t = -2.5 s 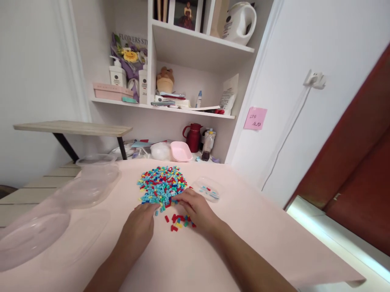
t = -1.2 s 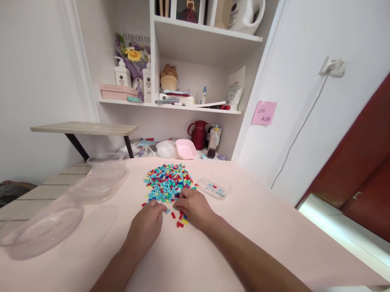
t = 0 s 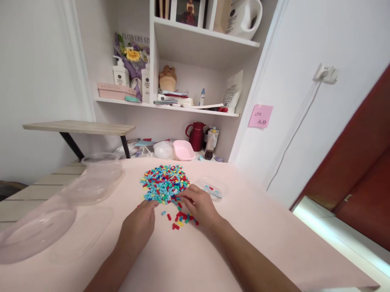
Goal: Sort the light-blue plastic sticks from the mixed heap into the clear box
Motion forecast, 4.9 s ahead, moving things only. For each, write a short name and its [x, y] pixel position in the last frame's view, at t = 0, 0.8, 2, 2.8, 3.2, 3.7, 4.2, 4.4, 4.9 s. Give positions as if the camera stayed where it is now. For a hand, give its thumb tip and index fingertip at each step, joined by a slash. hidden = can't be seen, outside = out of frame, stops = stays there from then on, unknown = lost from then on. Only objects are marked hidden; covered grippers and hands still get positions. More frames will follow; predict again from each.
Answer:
light-blue plastic stick: [163, 213] hidden [206, 183] hidden hidden hidden hidden hidden hidden
left hand: [150, 209]/[158, 205] [149, 210]/[157, 209] [152, 211]/[162, 211] [153, 212]/[161, 212] [153, 212]/[162, 212] [153, 213]/[163, 212] [154, 215]/[163, 210] [156, 217]/[166, 212] [152, 220]/[170, 214]
right hand: [184, 198]/[176, 197] [164, 224]/[160, 222] [209, 185]/[205, 186] [199, 196]/[198, 198] [220, 177]/[217, 173] [190, 205]/[178, 200] [185, 207]/[175, 206] [187, 209]/[178, 212] [183, 209]/[174, 213]

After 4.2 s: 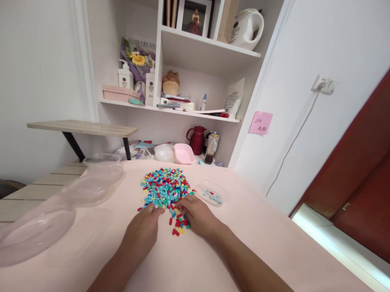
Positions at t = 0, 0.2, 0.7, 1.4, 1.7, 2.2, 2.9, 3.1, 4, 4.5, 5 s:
light-blue plastic stick: hidden hidden hidden hidden hidden [175, 208] [216, 181] hidden hidden hidden hidden
light-blue plastic stick: hidden hidden hidden hidden hidden hidden hidden hidden hidden [180, 206] [220, 177]
left hand: [154, 219]/[164, 214] [157, 220]/[167, 215] [153, 223]/[171, 218] [151, 224]/[168, 212] [154, 224]/[170, 222] [154, 223]/[170, 219] [157, 219]/[167, 219] [157, 219]/[167, 219] [157, 219]/[167, 211] [157, 217]/[166, 215] [157, 217]/[165, 216]
right hand: [186, 212]/[176, 210] [188, 214]/[179, 217] [184, 213]/[175, 217] [182, 210]/[175, 210] [179, 212]/[177, 218] [181, 211]/[174, 212] [218, 182]/[216, 180] [214, 183]/[211, 178] [182, 209]/[172, 206] [187, 209]/[181, 209] [223, 179]/[219, 177]

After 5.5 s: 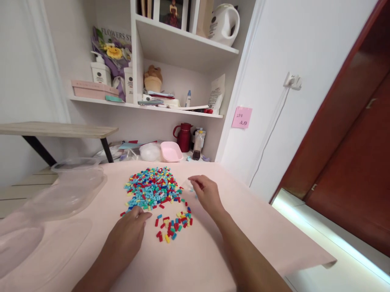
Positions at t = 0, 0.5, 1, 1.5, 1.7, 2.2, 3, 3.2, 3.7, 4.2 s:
light-blue plastic stick: hidden hidden hidden hidden hidden hidden hidden [175, 200] [192, 179] hidden
right hand: [194, 183]/[189, 180] [183, 204]/[175, 197] [186, 204]/[176, 207] [182, 203]/[172, 204] [182, 204]/[170, 201] [185, 199]/[176, 195] [182, 201]/[176, 197] [180, 202]/[174, 199] [194, 182]/[193, 179] [191, 185]/[186, 184]

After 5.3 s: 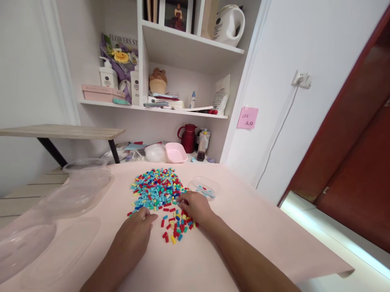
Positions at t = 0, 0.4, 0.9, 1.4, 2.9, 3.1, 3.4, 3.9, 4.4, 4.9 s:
light-blue plastic stick: [178, 203] [185, 194] [207, 178] hidden hidden hidden hidden hidden hidden hidden
left hand: [149, 224]/[158, 223] [148, 224]/[158, 224] [148, 224]/[157, 224] [149, 223]/[159, 224] [148, 226]/[159, 214] [148, 225]/[158, 216] [147, 221]/[155, 209] [147, 223]/[156, 211] [147, 224]/[158, 214] [148, 225]/[157, 217]
right hand: [182, 205]/[178, 204] [188, 197]/[183, 195] [209, 179]/[207, 176] [188, 193]/[183, 194] [180, 207]/[171, 210] [180, 207]/[172, 210] [179, 207]/[171, 204] [187, 201]/[178, 198] [186, 202]/[177, 196] [182, 205]/[178, 202]

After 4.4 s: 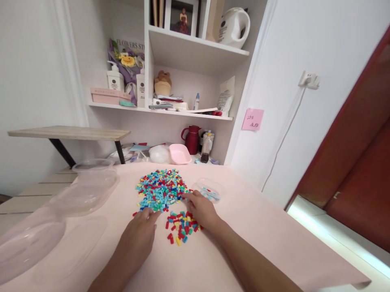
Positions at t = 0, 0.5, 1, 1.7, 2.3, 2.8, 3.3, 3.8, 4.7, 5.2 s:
light-blue plastic stick: hidden hidden hidden hidden hidden hidden hidden hidden [188, 201] [214, 179]
right hand: [191, 204]/[182, 197] [186, 206]/[183, 203] [188, 208]/[184, 208] [216, 182]/[213, 177] [195, 200]/[188, 194] [194, 202]/[188, 195] [193, 201]/[191, 201] [194, 202]/[189, 200] [192, 203]/[189, 204] [218, 181]/[214, 179]

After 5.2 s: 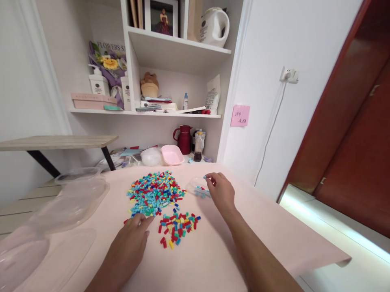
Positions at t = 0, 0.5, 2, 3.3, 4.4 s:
right hand: [209, 179]/[206, 178] [183, 201]/[179, 202] [200, 183]/[199, 182] [181, 206]/[172, 207] [171, 212]/[163, 215]

